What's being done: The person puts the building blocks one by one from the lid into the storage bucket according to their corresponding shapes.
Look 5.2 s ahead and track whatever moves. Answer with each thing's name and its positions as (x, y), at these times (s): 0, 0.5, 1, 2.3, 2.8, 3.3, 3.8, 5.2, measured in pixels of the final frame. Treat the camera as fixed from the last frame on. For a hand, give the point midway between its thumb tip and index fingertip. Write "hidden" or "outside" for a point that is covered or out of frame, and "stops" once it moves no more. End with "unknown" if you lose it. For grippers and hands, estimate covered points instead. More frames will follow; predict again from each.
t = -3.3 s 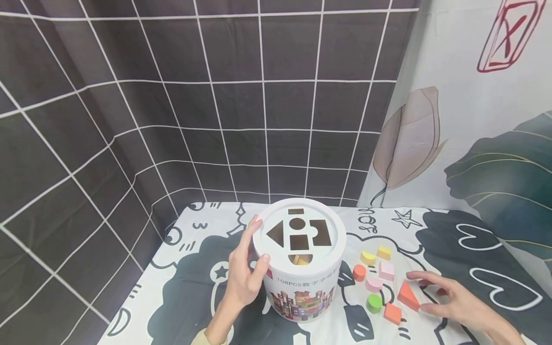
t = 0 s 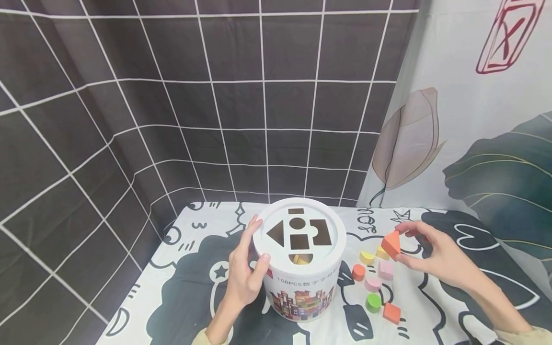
orange-red triangular block: (392, 245) (363, 225) (332, 219) (280, 226) (278, 231) hidden hidden hidden
right hand: (401, 245) (372, 224) (342, 219) (287, 226) (286, 232) (323, 213) (390, 237) (397, 268)

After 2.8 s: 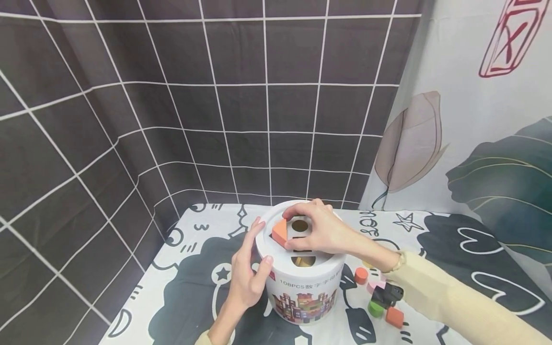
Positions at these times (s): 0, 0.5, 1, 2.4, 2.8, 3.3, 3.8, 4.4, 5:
light pink cube block: (388, 274) (388, 274) (388, 274) (388, 274) (388, 274) (389, 274) (391, 274) (390, 265) (384, 250)
right hand: (289, 234) (326, 215) (393, 240) (400, 271) (398, 273) (398, 275) (399, 275) (398, 265) (393, 248)

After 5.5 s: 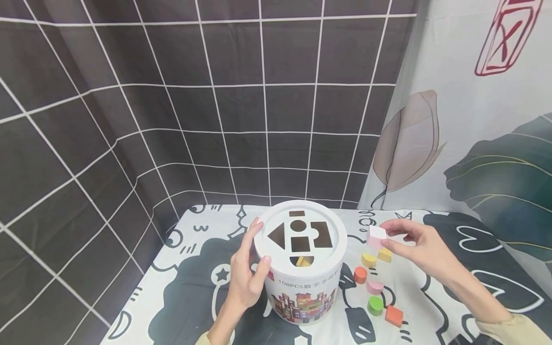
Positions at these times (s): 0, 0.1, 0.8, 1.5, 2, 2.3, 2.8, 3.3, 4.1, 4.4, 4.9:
light pink cube block: (377, 238) (376, 236) (363, 227) (336, 226) (321, 229) (312, 231) (303, 234) (300, 238) hidden hidden hidden
right hand: (386, 237) (386, 235) (373, 226) (346, 225) (329, 228) (321, 230) (312, 232) (310, 238) (336, 227) (359, 227) (384, 233)

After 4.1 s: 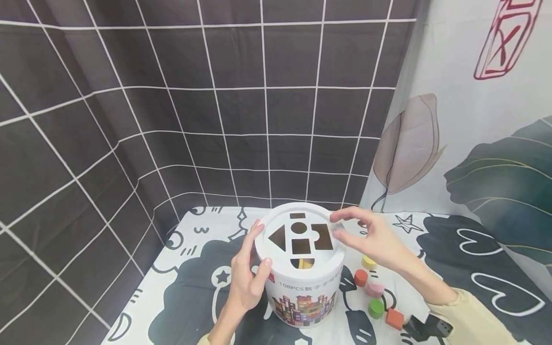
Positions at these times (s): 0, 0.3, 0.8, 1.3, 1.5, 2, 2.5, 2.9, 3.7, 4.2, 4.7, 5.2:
right hand: (337, 229) (360, 229) (384, 235) (398, 239) (401, 239) (407, 245) (407, 252) (404, 255) (399, 259) (397, 259) (397, 260) (398, 255)

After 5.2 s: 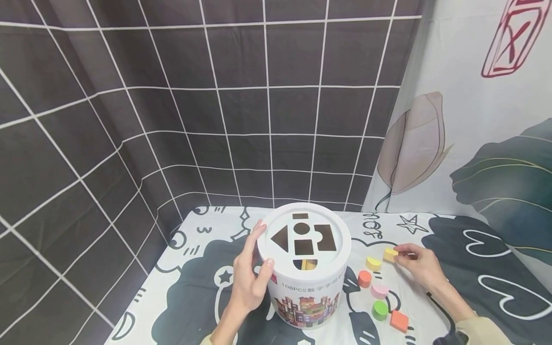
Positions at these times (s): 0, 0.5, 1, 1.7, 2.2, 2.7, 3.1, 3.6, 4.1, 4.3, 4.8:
yellow rectangular block: (391, 255) (390, 246) (380, 225) (363, 212) (351, 205) (332, 204) (321, 204) (309, 206) (303, 208) (300, 210) (301, 228)
right hand: (402, 256) (402, 247) (390, 227) (373, 212) (361, 205) (342, 202) (329, 203) (318, 203) (311, 206) stops

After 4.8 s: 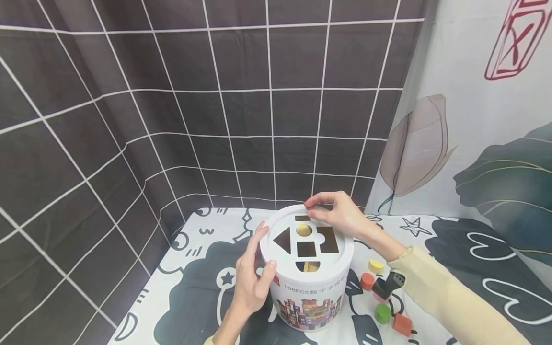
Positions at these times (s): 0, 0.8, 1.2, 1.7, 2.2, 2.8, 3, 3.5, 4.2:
right hand: (312, 211) (351, 210) (371, 220) (386, 234) (390, 243) (391, 253) (391, 254) (391, 260) (390, 263)

